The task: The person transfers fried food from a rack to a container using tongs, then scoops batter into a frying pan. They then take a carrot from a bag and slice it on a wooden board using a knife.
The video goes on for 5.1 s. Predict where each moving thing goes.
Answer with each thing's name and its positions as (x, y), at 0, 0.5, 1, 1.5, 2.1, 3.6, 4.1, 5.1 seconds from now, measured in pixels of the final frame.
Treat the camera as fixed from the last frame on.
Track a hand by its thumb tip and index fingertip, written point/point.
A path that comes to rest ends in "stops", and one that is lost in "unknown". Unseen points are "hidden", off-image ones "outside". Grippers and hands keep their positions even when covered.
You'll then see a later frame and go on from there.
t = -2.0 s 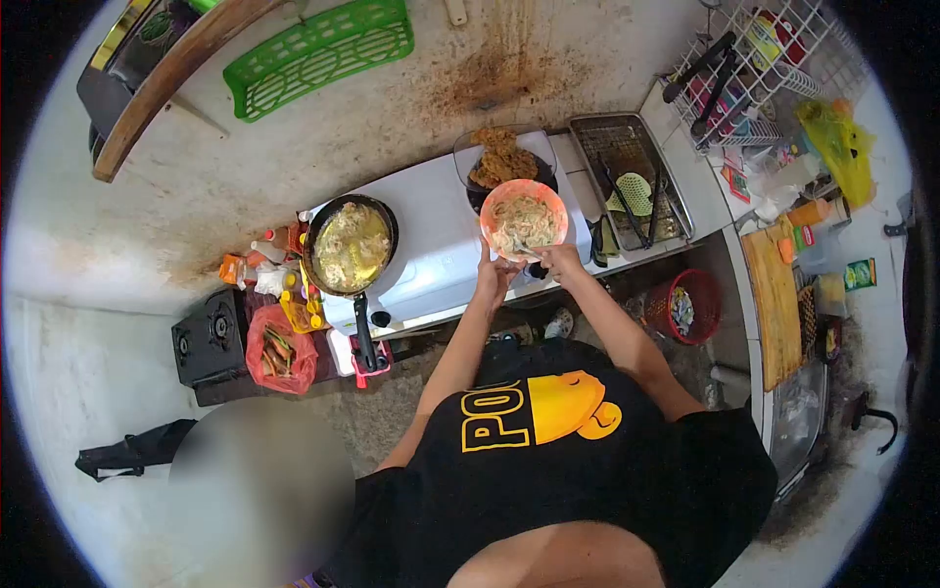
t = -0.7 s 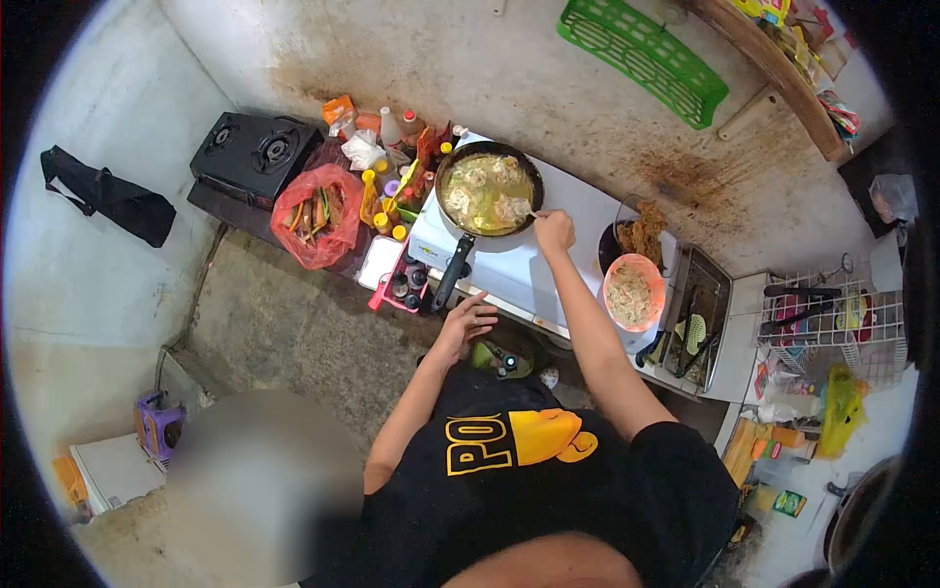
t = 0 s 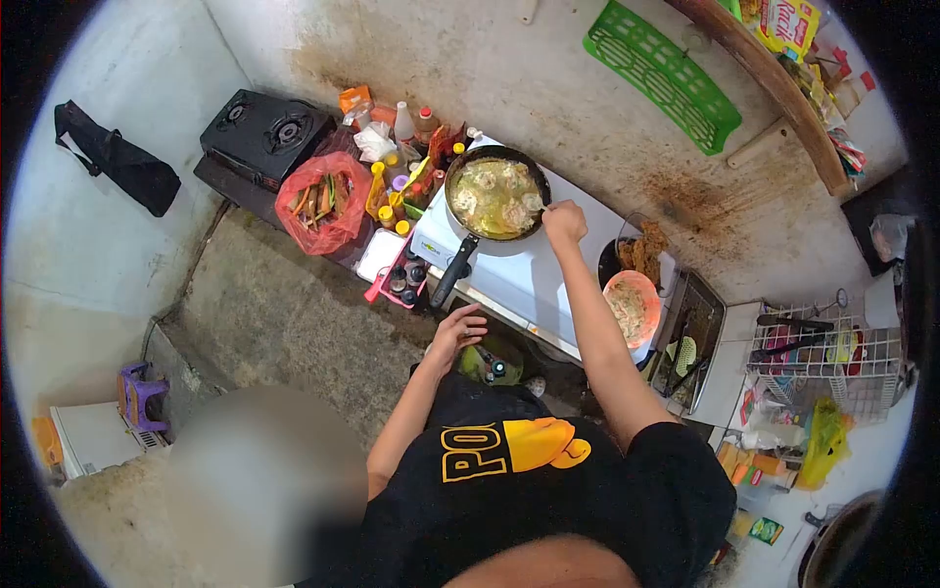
metal spoon: (535, 207) (542, 208) (631, 270) (636, 344) stops
left hand: (468, 329)/(477, 306) (459, 321)/(469, 302) (481, 321)/(493, 303) (564, 346)/(577, 341) (570, 330)/(569, 333) (527, 365)/(515, 379) (655, 462)/(642, 467) (404, 416)/(412, 415)
right hand: (547, 213)/(553, 213) (558, 218)/(560, 211) (642, 295)/(637, 283) (666, 357)/(674, 354) (609, 373)/(606, 375) (613, 435)/(614, 431) (672, 507)/(675, 502) (516, 388)/(509, 383)

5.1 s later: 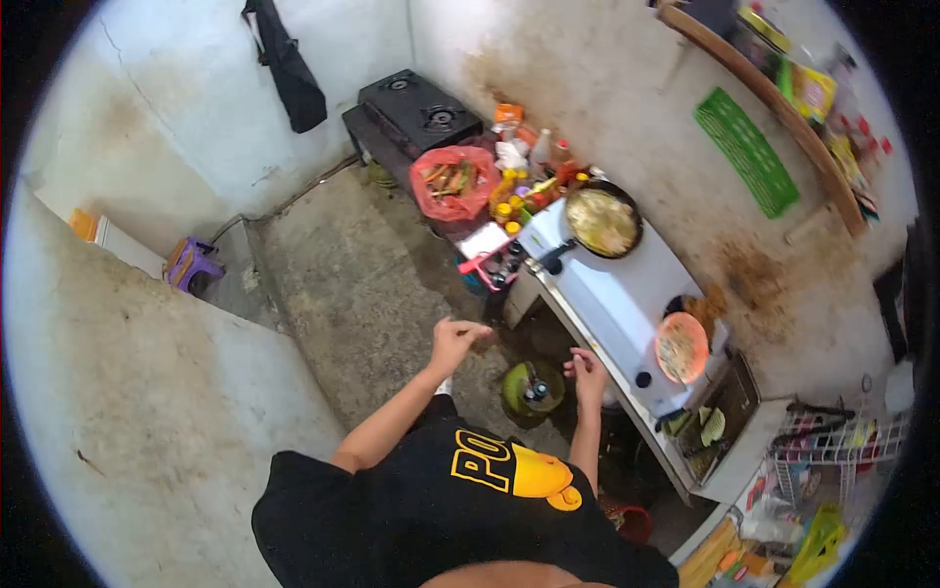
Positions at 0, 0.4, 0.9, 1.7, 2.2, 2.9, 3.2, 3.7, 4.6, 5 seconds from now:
red plastic bag: (452, 182) (452, 182) (453, 181) (456, 183) (451, 163) (454, 174) (456, 174) (454, 170) (452, 177) (452, 177)
cabbage wedge: hidden hidden hidden hidden (427, 160) (447, 193) (457, 174) (450, 174) (458, 171) (426, 164)
thin carrot: hidden hidden (433, 174) (433, 174) (433, 174) (435, 173) (436, 172) (438, 171) (454, 141) (424, 142)
thick carrot: hidden hidden (455, 178) (455, 178) (455, 178) (455, 178) hidden hidden (461, 168) (431, 157)
green spring onion: hidden hidden (460, 163) hidden hidden hidden hidden hidden (476, 154) (450, 144)
left hand: (481, 327)/(486, 332) (315, 269)/(328, 281) (325, 227)/(329, 234) (413, 186)/(414, 184) (412, 158)/(413, 152) (438, 175)/(436, 172) (432, 176)/(434, 171) (438, 168)/(438, 174) (449, 144)/(453, 147) (419, 147)/(418, 150)
right hand: (576, 355)/(571, 350) (422, 270)/(424, 283) (447, 200)/(444, 204) (422, 168)/(422, 170) (424, 160)/(431, 162) (452, 188)/(463, 190) (459, 165)/(459, 177) (454, 163)/(455, 173) (473, 166)/(462, 174) (448, 158)/(434, 164)

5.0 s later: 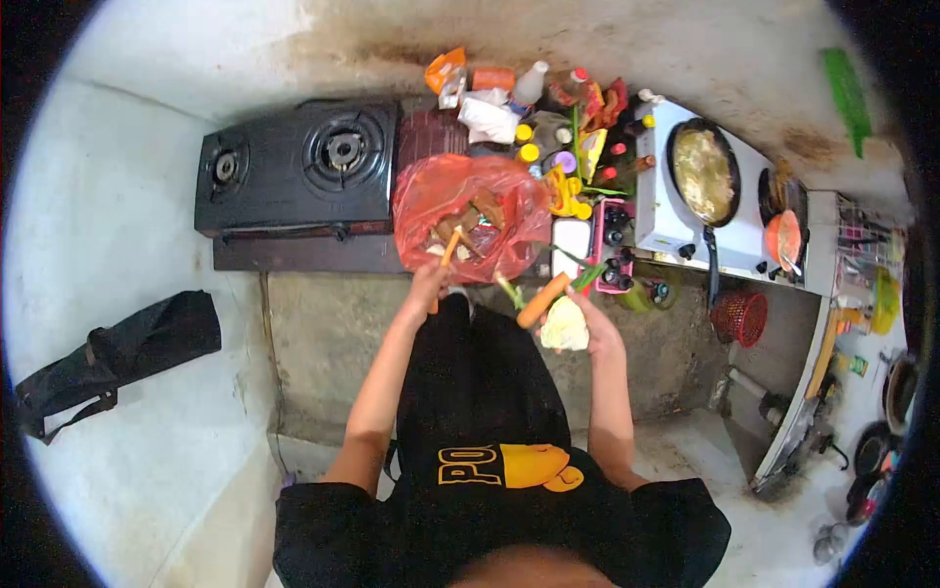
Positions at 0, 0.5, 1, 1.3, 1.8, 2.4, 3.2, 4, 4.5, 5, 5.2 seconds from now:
cabbage wedge: (564, 325) (631, 470) (700, 472) (762, 451) (793, 418) (824, 388) (824, 379) stops
thin carrot: (448, 251) (661, 437) (730, 441) (797, 403) (856, 389) (831, 370) (831, 363) stops
thick carrot: (542, 300) (654, 455) (725, 458) (791, 415) (851, 396) (830, 373) stops
green spring onion: (582, 279) (674, 449) (726, 460) (788, 416) (849, 400) (834, 361) (840, 354) stops
kitchen knife: hidden hidden hidden hidden hidden (856, 337) (840, 307) (856, 318) (858, 366) (850, 382) (843, 380)
left hand: (449, 264)/(454, 269) (649, 479)/(655, 453) (727, 461)/(722, 455) (796, 422)/(792, 415) (848, 403)/(854, 393) (830, 373)/(837, 369) (832, 297)/(829, 293) (849, 304)/(845, 304) (845, 354)/(841, 355) (839, 336)/(848, 323) (836, 351)/(843, 338)
right hand: (571, 284)/(540, 294) (666, 466)/(645, 463) (730, 477)/(720, 469) (780, 460)/(777, 449) (805, 424)/(804, 418) (830, 391)/(834, 394) (847, 336)/(846, 338) (854, 314)/(857, 311) (852, 357)/(853, 346) (834, 382)/(831, 381) (827, 385)/(825, 381)

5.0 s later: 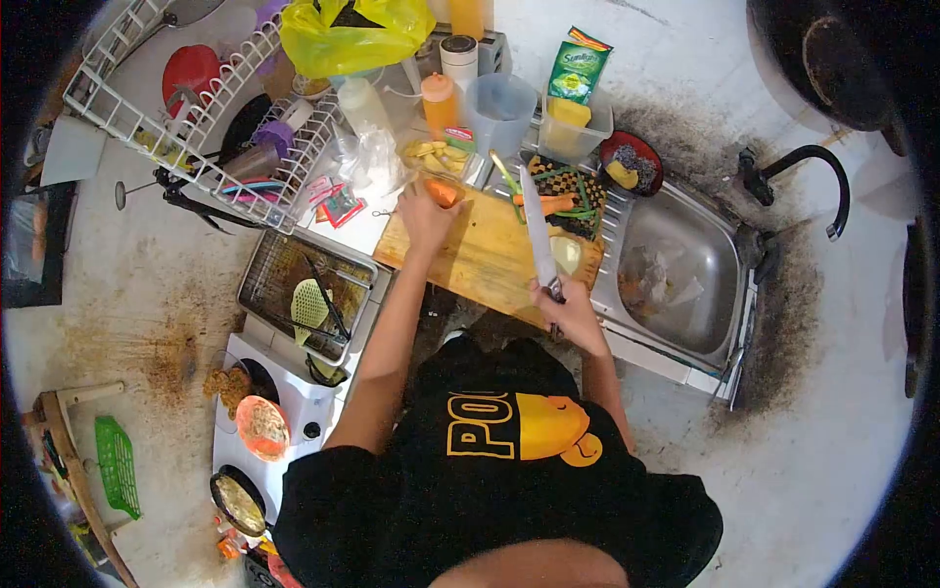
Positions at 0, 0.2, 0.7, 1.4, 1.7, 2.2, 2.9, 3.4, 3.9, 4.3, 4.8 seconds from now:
kitchen knife: (539, 243) (532, 263) (505, 251) (506, 247) (502, 239) (481, 237) (463, 217) (470, 228) (512, 232) (502, 275) (482, 261)
peeled carrot chunk: (441, 193) (463, 214) (487, 245) (495, 265) (489, 262) (485, 263) (474, 246) (467, 245) (450, 236) (460, 246) (459, 244)
left hand: (454, 202)/(421, 175) (481, 227)/(455, 193) (491, 269)/(475, 228) (498, 277)/(485, 245) (489, 277)/(475, 248) (483, 277)/(472, 252) (476, 259)/(461, 239) (471, 258)/(458, 239) (454, 249)/(441, 227) (467, 261)/(462, 231) (467, 249)/(449, 242)
right hand: (531, 291)/(534, 288) (542, 300)/(539, 291) (527, 289)/(523, 248) (525, 283)/(521, 248) (520, 280)/(517, 242) (502, 296)/(497, 249) (483, 267)/(477, 224) (489, 266)/(484, 224) (520, 255)/(524, 227) (524, 306)/(514, 277) (506, 304)/(496, 275)

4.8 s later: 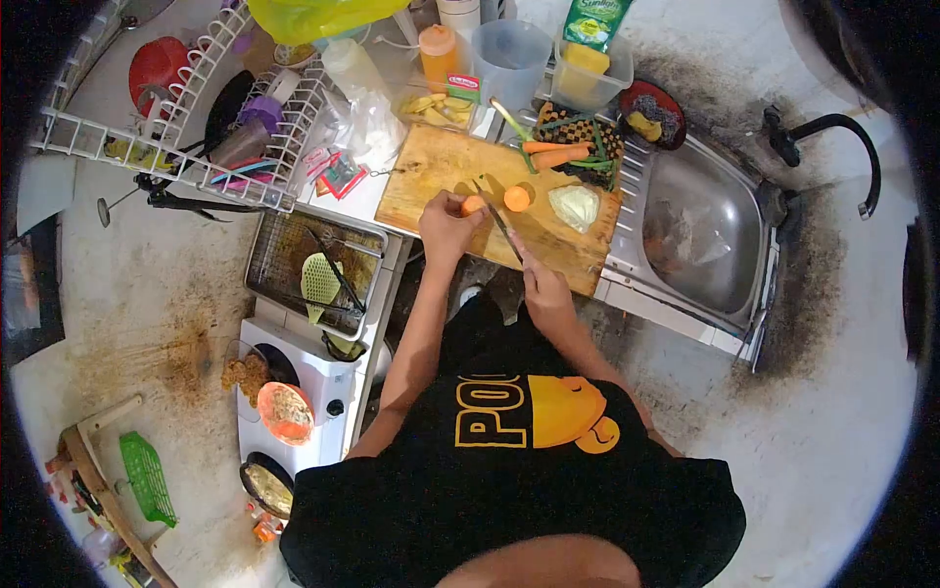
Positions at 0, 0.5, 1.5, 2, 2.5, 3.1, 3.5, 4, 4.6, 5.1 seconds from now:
kitchen knife: (502, 228) (488, 201) (510, 237) (484, 202) (489, 210) (481, 207) (524, 189) (539, 217) (546, 176) (539, 188)
peeled carrot chunk: (473, 206) (471, 208) (471, 204) (469, 205) (472, 204) (461, 203) (448, 189) stops
carrot slice: hidden hidden hidden hidden hidden (494, 203) (494, 203) (497, 205) (526, 220) (490, 228)
left hand: (483, 212)/(462, 205) (484, 210)/(463, 207) (478, 207)/(466, 204) (479, 209)/(467, 207) (479, 208)/(468, 202) (469, 205)/(459, 199) (456, 197)/(440, 188) (497, 219)/(492, 194) (527, 241)/(518, 204) (493, 229)/(494, 223)
right hand: (529, 270)/(516, 239) (513, 253)/(500, 211) (531, 286)/(520, 246) (503, 241)/(494, 202) (508, 243)/(519, 216) (493, 242)/(502, 249) (539, 238)/(535, 255) (554, 260)/(554, 273) (534, 227)/(535, 231) (539, 231)/(551, 227)

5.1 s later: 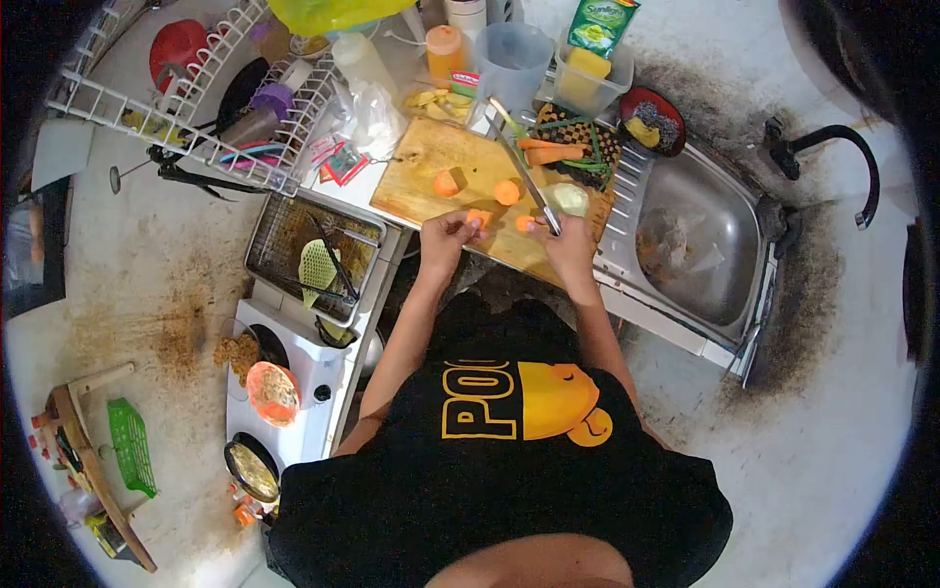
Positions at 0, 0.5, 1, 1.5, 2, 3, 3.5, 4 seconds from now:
kitchen knife: (530, 184) (514, 211) (530, 250) (529, 254) (524, 249) (520, 254) (514, 251) (507, 244)
left hand: (481, 220)/(483, 215) (475, 226)/(474, 207) (486, 240)/(489, 217) stops
right hand: (527, 225)/(540, 222) (545, 253)/(539, 224) (558, 289)/(556, 280) (557, 298)/(554, 282) (552, 290)/(542, 262) (554, 303)/(542, 269) (549, 287)/(537, 263) (534, 271)/(517, 245)

